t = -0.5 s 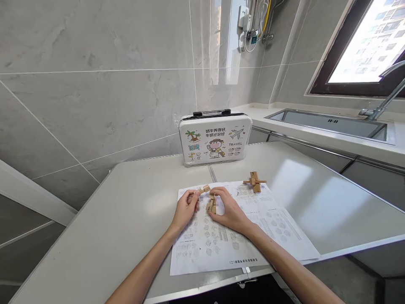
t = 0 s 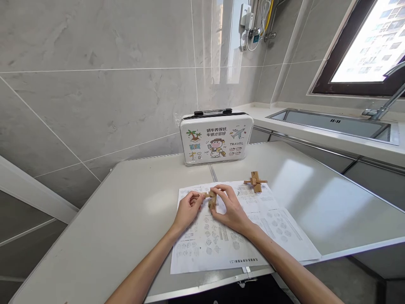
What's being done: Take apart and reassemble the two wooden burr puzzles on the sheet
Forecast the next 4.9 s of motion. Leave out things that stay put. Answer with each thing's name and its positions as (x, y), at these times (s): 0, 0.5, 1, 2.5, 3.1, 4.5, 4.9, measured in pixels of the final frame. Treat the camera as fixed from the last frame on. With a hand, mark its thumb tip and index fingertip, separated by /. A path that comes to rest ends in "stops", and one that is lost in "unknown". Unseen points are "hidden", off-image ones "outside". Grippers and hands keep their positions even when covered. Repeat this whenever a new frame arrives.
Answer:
slotted wooden puzzle piece: (213, 200) (212, 203) (212, 202) (206, 195) (199, 190) (204, 192) (206, 193)
notched wooden puzzle piece: (215, 204) (216, 204) (217, 203) (215, 203) (214, 203) (218, 196) (218, 193)
right hand: (216, 207)/(211, 189) (215, 209)/(208, 190) (214, 209)/(209, 190) (209, 210)/(212, 187) (211, 209)/(211, 200) (220, 193)/(220, 190) (220, 192)/(216, 187)

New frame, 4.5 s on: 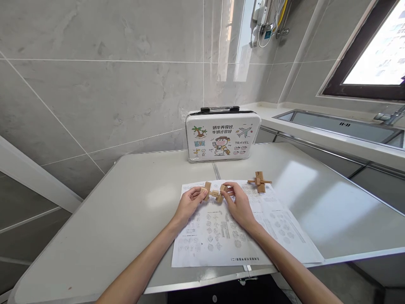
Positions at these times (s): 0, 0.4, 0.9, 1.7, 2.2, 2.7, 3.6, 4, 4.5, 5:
notched wooden puzzle piece: (213, 193) (214, 195) (213, 197) (212, 202) (212, 204) (212, 205) (214, 205) (212, 202) (240, 180) (240, 181)
slotted wooden puzzle piece: (207, 188) (209, 189) (212, 192) (210, 195) (210, 197) (209, 198) (209, 200) (208, 198) (238, 178) (240, 180)
notched wooden puzzle piece: (221, 193) (221, 190) (219, 195) (219, 197) (218, 199) (217, 200) (216, 199) (215, 198) (243, 179) (244, 180)
left hand: (208, 191)/(209, 192) (209, 192)/(205, 188) (210, 194)/(208, 188) (217, 210)/(213, 185) (218, 212)/(216, 192) (219, 212)/(216, 192) (220, 213)/(217, 190) (217, 211)/(216, 185) (209, 196)/(208, 189) (209, 198)/(209, 193)
right hand: (223, 191)/(223, 187) (223, 190)/(220, 184) (218, 198)/(217, 194) (217, 198)/(217, 197) (215, 202)/(216, 200) (216, 201)/(216, 198) (219, 194)/(217, 202) (219, 193)/(221, 208) (239, 179)/(237, 186) unknown

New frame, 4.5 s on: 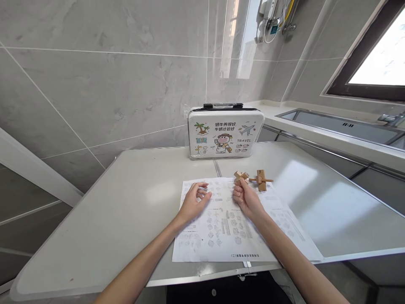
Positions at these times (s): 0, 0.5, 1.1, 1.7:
left hand: (211, 193)/(209, 186) (211, 195)/(210, 190) (211, 195)/(211, 192) (212, 197)/(215, 197)

